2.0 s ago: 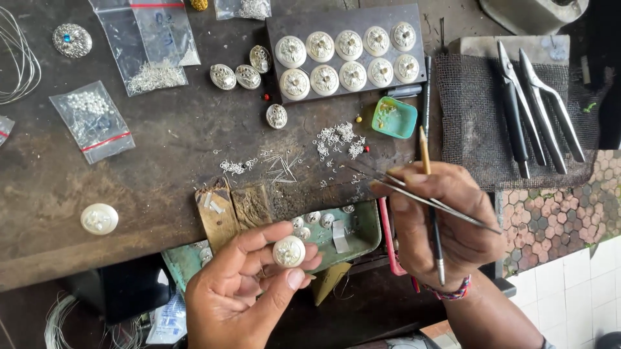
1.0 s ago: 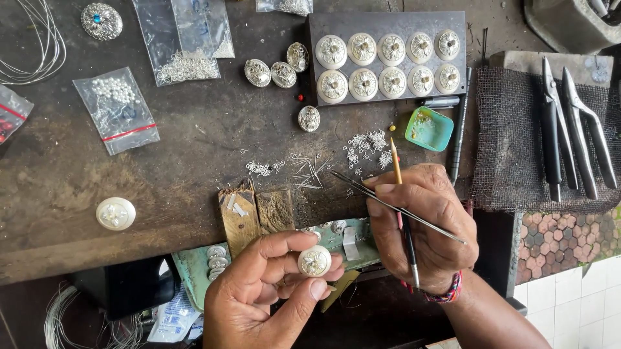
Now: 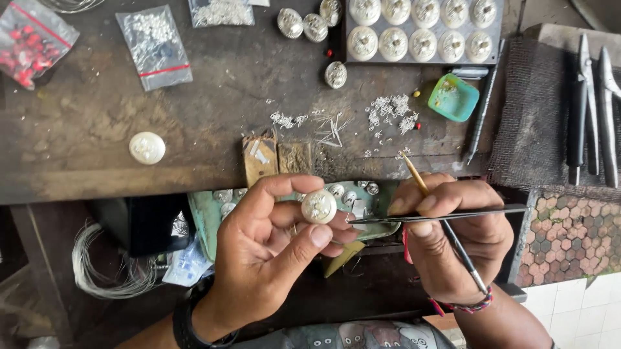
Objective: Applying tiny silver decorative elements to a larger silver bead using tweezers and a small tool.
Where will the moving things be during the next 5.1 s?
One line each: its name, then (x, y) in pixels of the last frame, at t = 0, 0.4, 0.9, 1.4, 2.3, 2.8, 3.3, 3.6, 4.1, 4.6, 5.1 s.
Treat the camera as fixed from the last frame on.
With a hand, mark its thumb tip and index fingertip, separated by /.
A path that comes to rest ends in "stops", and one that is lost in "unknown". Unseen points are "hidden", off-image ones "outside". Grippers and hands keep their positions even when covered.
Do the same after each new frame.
long metal tweezers: (439, 215) (415, 219) (429, 213) (454, 153) (390, 161) (366, 149) (359, 149) (359, 147) (444, 183) (415, 219) (425, 231)
thin yellow and black brush tool: (443, 223) (422, 227) (440, 226) (456, 175) (394, 166) (371, 154) (365, 154) (365, 153) (438, 195) (422, 235) (427, 242)
right hand: (419, 224)/(432, 214) (399, 230)/(409, 221) (416, 223)/(425, 210) (434, 149)/(447, 142) (367, 153)/(379, 145) (348, 141)/(352, 138) (344, 141)/(345, 138) (345, 139)/(346, 136) (408, 182)/(430, 176) (400, 229)/(407, 215) (406, 236)/(419, 221)

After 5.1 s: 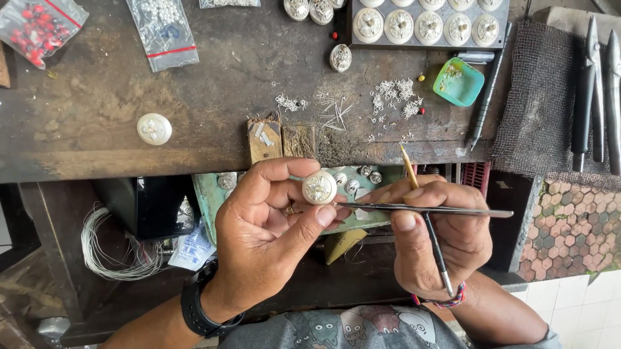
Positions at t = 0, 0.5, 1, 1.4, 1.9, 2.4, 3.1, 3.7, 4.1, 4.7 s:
round ornate silver bead: (319, 188) (336, 191) stops
long metal tweezers: (425, 208) (437, 204) (430, 207) (428, 205) (429, 224) (426, 224) (424, 222) (429, 225) stops
left hand: (330, 211)/(315, 170) (340, 214)/(339, 168) (339, 216)/(335, 173) stops
right hand: (406, 213)/(419, 200) (416, 209)/(433, 198) (410, 210)/(421, 198) (407, 207)/(420, 197) (405, 220)/(418, 215) (397, 221)/(404, 221) (397, 219)/(405, 217) (403, 220)/(412, 217) (400, 220)/(412, 217) (400, 220)/(406, 227)

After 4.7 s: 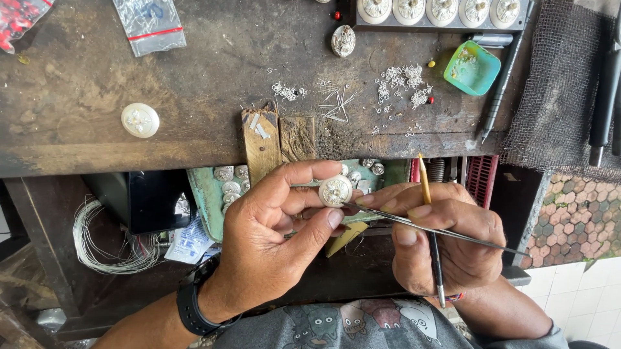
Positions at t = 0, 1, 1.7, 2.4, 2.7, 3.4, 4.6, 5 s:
round ornate silver bead: (336, 191) (335, 192) (334, 190) (334, 191) (335, 191) (310, 182) (309, 206) (328, 222)
long metal tweezers: (437, 230) (440, 232) (428, 234) (428, 234) (431, 236) (448, 255) (485, 246) (437, 274)
thin yellow and black brush tool: (432, 230) (435, 231) (424, 231) (424, 231) (426, 231) (442, 253) (490, 260) (453, 281)
left hand: (337, 214)/(338, 171) (341, 213)/(339, 171) (338, 213)/(336, 172) (339, 211)/(336, 173) (338, 213)/(336, 172) (314, 209)/(311, 158) (320, 235)/(322, 175) (336, 252)/(341, 191)
right hand: (405, 223)/(411, 229) (409, 227)/(415, 234) (397, 229)/(395, 232) (396, 229)/(395, 233) (399, 229)/(399, 237) (416, 243)/(428, 240) (462, 239)/(486, 232) (425, 282)/(423, 243)

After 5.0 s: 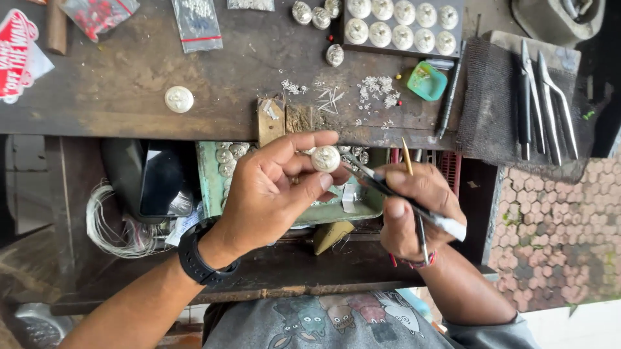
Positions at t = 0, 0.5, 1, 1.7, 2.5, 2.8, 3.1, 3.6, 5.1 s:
round ornate silver bead: (325, 159) (315, 148) (314, 148) (315, 149) (334, 150) (334, 149) (335, 147) (332, 150) (319, 164)
long metal tweezers: (404, 196) (380, 197) (379, 198) (385, 200) outside (520, 90) (510, 92) stops
thin yellow and black brush tool: (415, 201) (380, 187) (377, 187) (383, 186) (603, 116) (545, 110) (541, 122) (502, 104) (482, 95)
left hand: (330, 180)/(334, 137) (315, 165)/(324, 127) (316, 166)/(324, 127) (317, 166)/(324, 129) (340, 169)/(342, 131) (342, 167)/(341, 128) (341, 165)/(338, 137) (339, 164)/(331, 138) (327, 178)/(319, 151)
right hand: (395, 201)/(394, 179) (361, 193)/(364, 170) (357, 194)/(361, 171) (367, 194)/(370, 168) (608, 92)/(599, 89) (532, 85)/(541, 79) (555, 77)/(562, 53) (483, 87)/(496, 80) (468, 78)/(473, 77)

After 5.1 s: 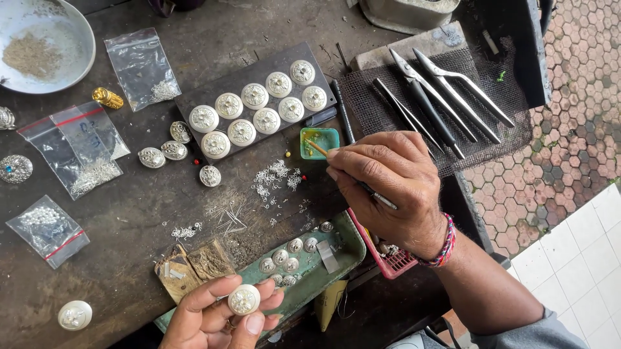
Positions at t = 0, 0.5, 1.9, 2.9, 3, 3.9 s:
round ornate silver bead: (244, 300) (243, 294) (218, 309) (214, 313) stops
thin yellow and black brush tool: (351, 174) (364, 191) (285, 346) stops
left hand: (256, 312)/(239, 283) (254, 312)/(240, 272) (227, 329)/(216, 285) (223, 334)/(212, 287) stops
right hand: (328, 163)/(332, 162) (339, 177)/(341, 179) (266, 341)/(260, 331) (270, 348)/(262, 339) (273, 347)/(261, 337) (263, 346)/(253, 342)

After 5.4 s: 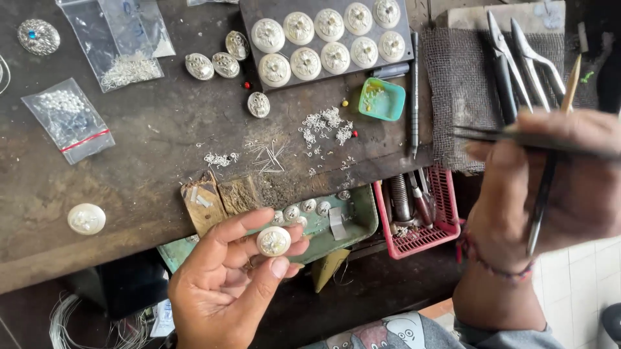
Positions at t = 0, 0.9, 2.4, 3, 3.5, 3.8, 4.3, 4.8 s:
long metal tweezers: (539, 142) (372, 181) (353, 290) (349, 290) (354, 282) (345, 268) (346, 266) (376, 265)
thin yellow and black brush tool: (552, 157) (383, 186) (363, 273) (361, 272) (368, 267) (360, 260) (360, 259) (384, 255)
left hand: (284, 261)/(270, 217) (284, 257)/(275, 220) (274, 261)/(262, 227) (275, 261)/(263, 227) (273, 263)/(265, 222) stops
right hand: (517, 135)/(528, 127) (355, 177)/(365, 171) (341, 280)/(346, 278) (337, 282)/(338, 280) (342, 277)/(354, 269) (330, 262)/(338, 266) (332, 261)/(340, 267) (361, 256)/(379, 245)

